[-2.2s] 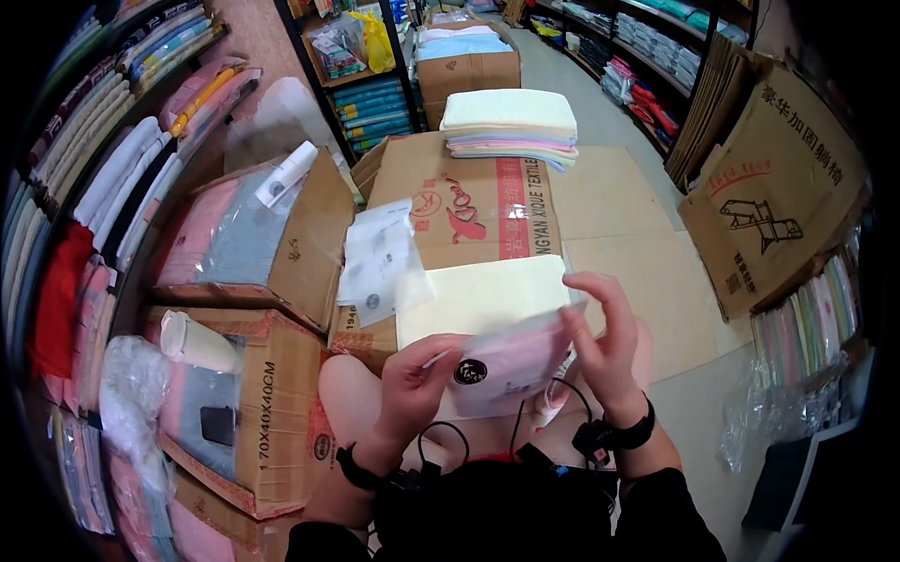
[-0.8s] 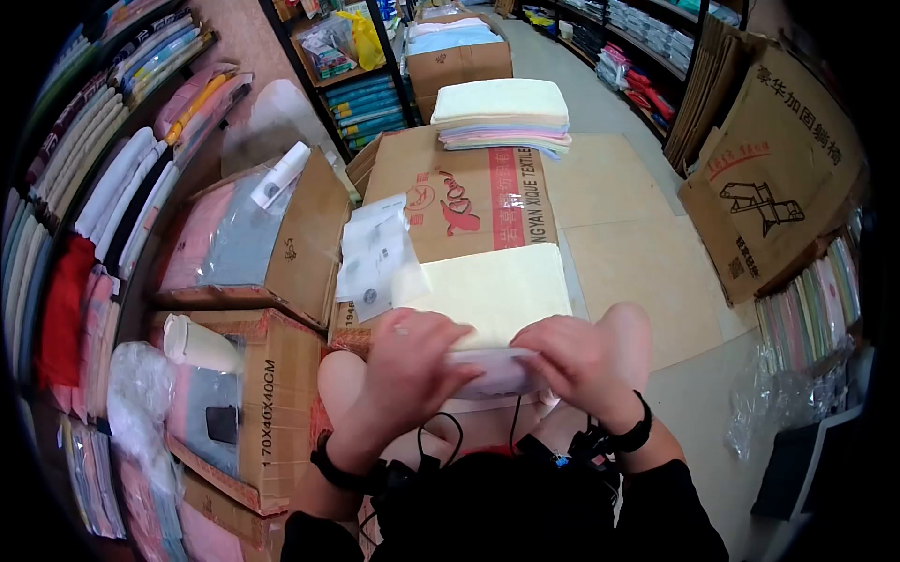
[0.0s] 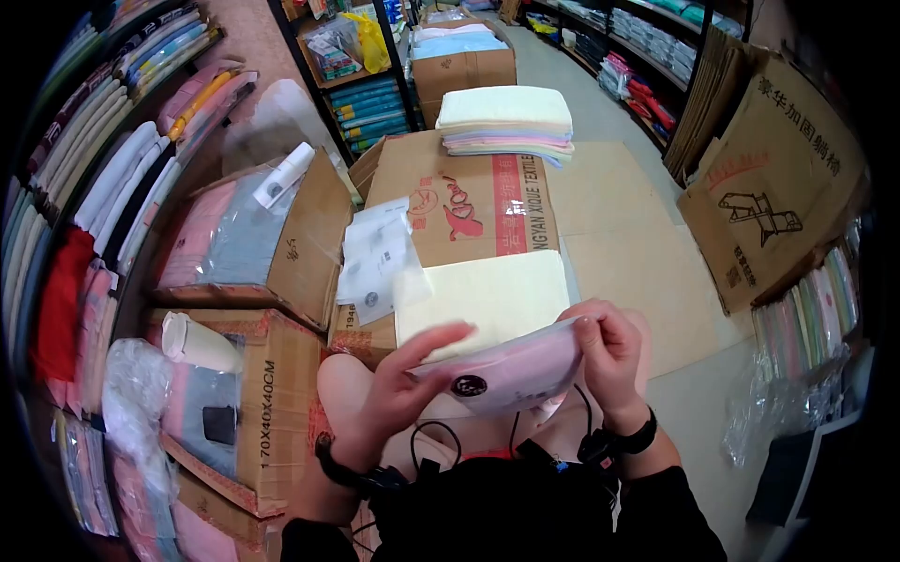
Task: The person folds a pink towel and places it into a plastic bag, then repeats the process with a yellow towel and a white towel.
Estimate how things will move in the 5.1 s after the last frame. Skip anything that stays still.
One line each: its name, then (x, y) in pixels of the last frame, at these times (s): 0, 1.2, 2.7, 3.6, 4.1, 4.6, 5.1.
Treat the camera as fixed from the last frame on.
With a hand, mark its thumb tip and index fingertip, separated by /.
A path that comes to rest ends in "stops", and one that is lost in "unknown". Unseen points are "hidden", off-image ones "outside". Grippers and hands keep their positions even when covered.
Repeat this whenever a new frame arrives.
pink towel in plastic bag: (512, 371) (473, 360) (443, 286) hidden hidden hidden hidden
pale yellow towel: (481, 295) (481, 295) (481, 295) (481, 295) (464, 293) (471, 291) (508, 278)
left hand: (452, 371)/(453, 332) (408, 330)/(414, 333) (441, 328)/(447, 319) (401, 270)/(406, 266) (418, 341)/(397, 344) (424, 331)/(413, 337) (509, 336)/(513, 313)
right hand: (583, 311)/(573, 317) (543, 310)/(537, 301) (473, 297)/(476, 278) (509, 264)/(502, 261) (505, 311)/(509, 302) (507, 316)/(510, 308) (515, 303)/(518, 304)

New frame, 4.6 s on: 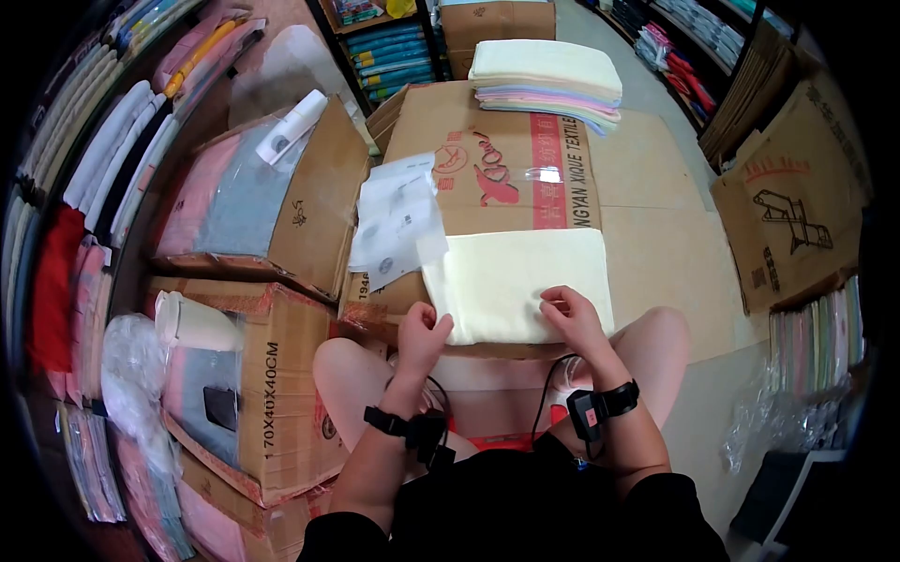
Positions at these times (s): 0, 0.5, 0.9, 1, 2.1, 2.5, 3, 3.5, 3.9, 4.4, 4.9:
pale yellow towel: (517, 285) (563, 272) (560, 271) (562, 272) (533, 281) (533, 284) (532, 269) (536, 276) (537, 276) (545, 290) (538, 278)
left hand: (450, 313)/(436, 319) (545, 328)/(552, 304) (531, 321)/(532, 295) (541, 329)/(540, 294) (537, 325)/(548, 290) (526, 327)/(541, 288) (522, 336)/(527, 311) (525, 296)/(509, 299) (533, 314)/(517, 320) (480, 310)/(473, 281) (528, 323)/(526, 296)
right hand: (543, 304)/(546, 294) (553, 290)/(555, 289) (553, 293)/(557, 287) (552, 298)/(556, 293) (596, 309)/(608, 308) (601, 296)/(611, 289) (521, 325)/(519, 307) (547, 328)/(538, 287) (538, 328)/(538, 298) (578, 296)/(594, 277) (565, 313)/(574, 277)

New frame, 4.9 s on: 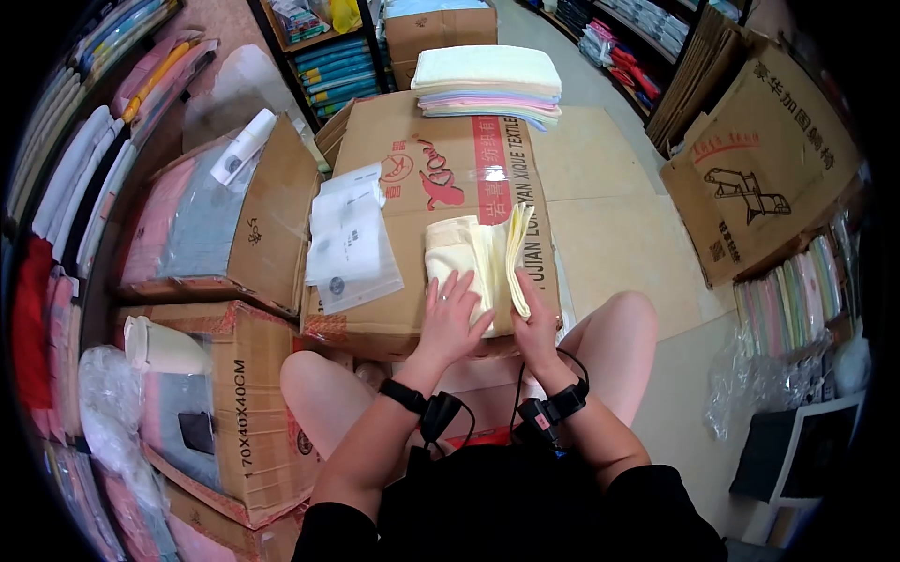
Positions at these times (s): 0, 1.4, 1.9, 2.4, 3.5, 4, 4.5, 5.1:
pale yellow towel: (480, 267) (457, 278) (460, 282) (498, 300) (487, 320) (482, 284) (474, 280) (482, 272)
left hand: (483, 317)/(478, 292) (480, 305)/(461, 264) (464, 309)/(428, 285) (469, 349)/(458, 299) (458, 318)/(465, 265) (454, 270)/(449, 255) (450, 268)/(446, 254) (424, 279)/(410, 269)
right hand: (517, 302)/(522, 267) (484, 311)/(487, 287) (480, 308)/(503, 256) (527, 305)/(526, 235) (505, 327)/(489, 285) (489, 281)/(487, 238) (489, 314)/(489, 277) (508, 294)/(496, 269)

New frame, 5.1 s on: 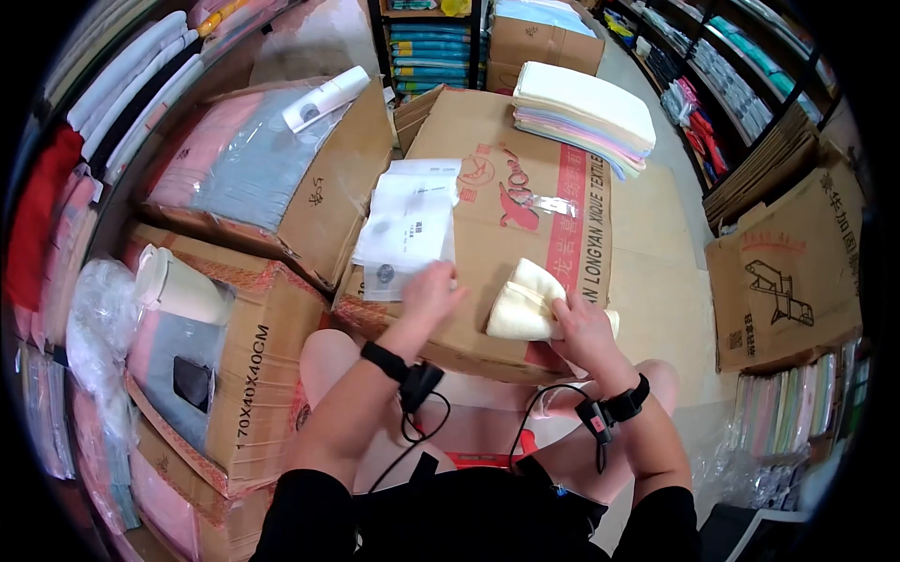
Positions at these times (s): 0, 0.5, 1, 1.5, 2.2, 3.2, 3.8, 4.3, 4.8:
pale yellow towel: (541, 308) (580, 262) (617, 313) (537, 383) (527, 393) (521, 396) (551, 375) (571, 358) (573, 307)
frosted plastic bag: (411, 236) (413, 237) (437, 238) (493, 287) (497, 337) (495, 318) (507, 281) (487, 266) (478, 282)
left hand: (482, 296)/(469, 281) (409, 291)/(410, 283) (460, 276)/(454, 275) (513, 336)/(509, 331) (515, 333)/(511, 341) (499, 279)/(488, 279) (479, 282)/(477, 262) (488, 281)/(486, 271) (511, 292)/(499, 293)
right hand: (559, 337)/(557, 310) (588, 299)/(599, 273) (640, 351)/(655, 324) (561, 384)/(527, 338) (555, 387)/(532, 353) (539, 403)/(526, 376) (569, 372)/(564, 351) (594, 390)/(596, 335) (570, 343)/(610, 292)

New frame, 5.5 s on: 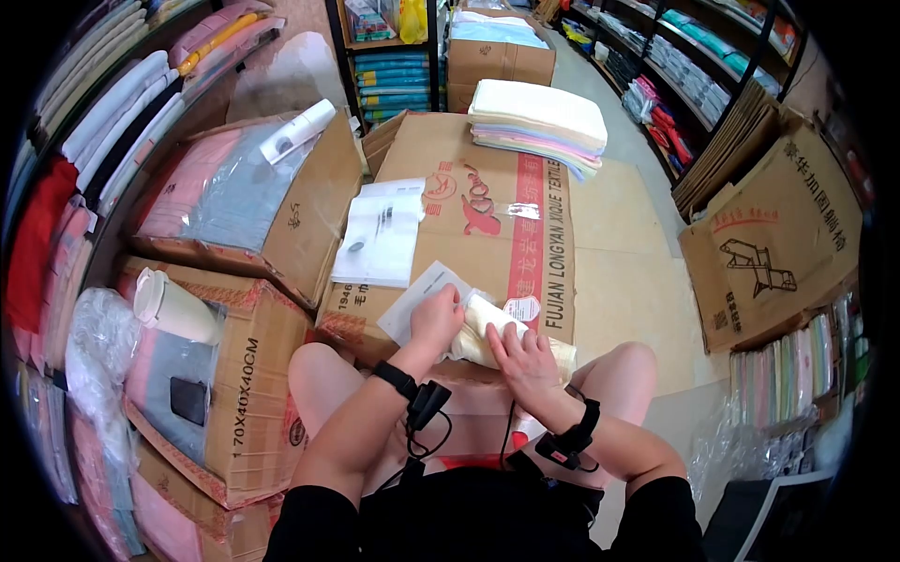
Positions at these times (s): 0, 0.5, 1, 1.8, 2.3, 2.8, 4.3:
pale yellow towel: (506, 340) (516, 336) (509, 322) (516, 331) (522, 313) (528, 324) (523, 311)
frosted plastic bag: (427, 306) (429, 310) (462, 282) (470, 291) (472, 274) (460, 292) (485, 243)
left hand: (460, 303)/(453, 302) (482, 312)/(477, 311) (498, 324)/(493, 319) (477, 330)/(475, 325) (496, 345)/(492, 342) (503, 299)/(494, 271) (491, 345)/(489, 339)
right hand: (510, 353)/(497, 320) (501, 354)/(487, 327) (518, 343)/(527, 301) (526, 331)/(514, 311) (534, 318)/(529, 292) (519, 334)/(519, 310) (523, 325)/(509, 307)

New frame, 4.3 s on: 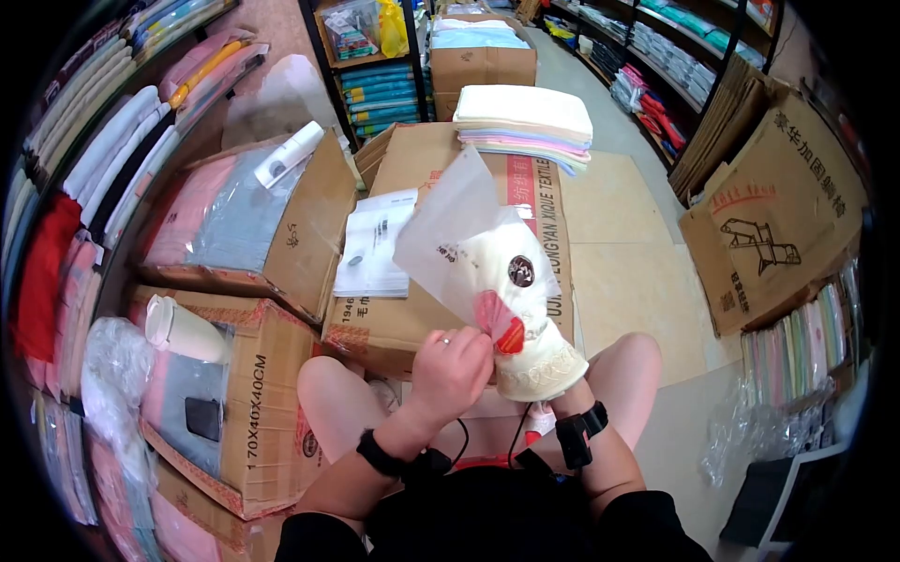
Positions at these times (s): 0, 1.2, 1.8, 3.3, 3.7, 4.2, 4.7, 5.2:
pale yellow towel: (517, 309) (517, 295) (485, 280) (475, 272) (465, 290) (468, 297) (472, 300) (467, 286)
frosted plastic bag: (472, 246) (499, 241) (470, 265) (476, 275) (467, 293) (470, 301) (474, 304) (469, 290)
left hand: (484, 344)/(481, 338) (503, 344)/(492, 334) (488, 327)/(478, 310) (513, 355)/(509, 354) (483, 349)/(475, 348) (473, 309)/(458, 274) (474, 292)/(456, 253) (458, 334)/(449, 294)
right hand: (518, 323)/(503, 306) (538, 304)/(528, 291) (506, 327)/(515, 289) (515, 315)/(526, 296) (523, 316)/(527, 309) (525, 300)/(532, 292) (514, 318)/(519, 290) (512, 289)/(518, 286)

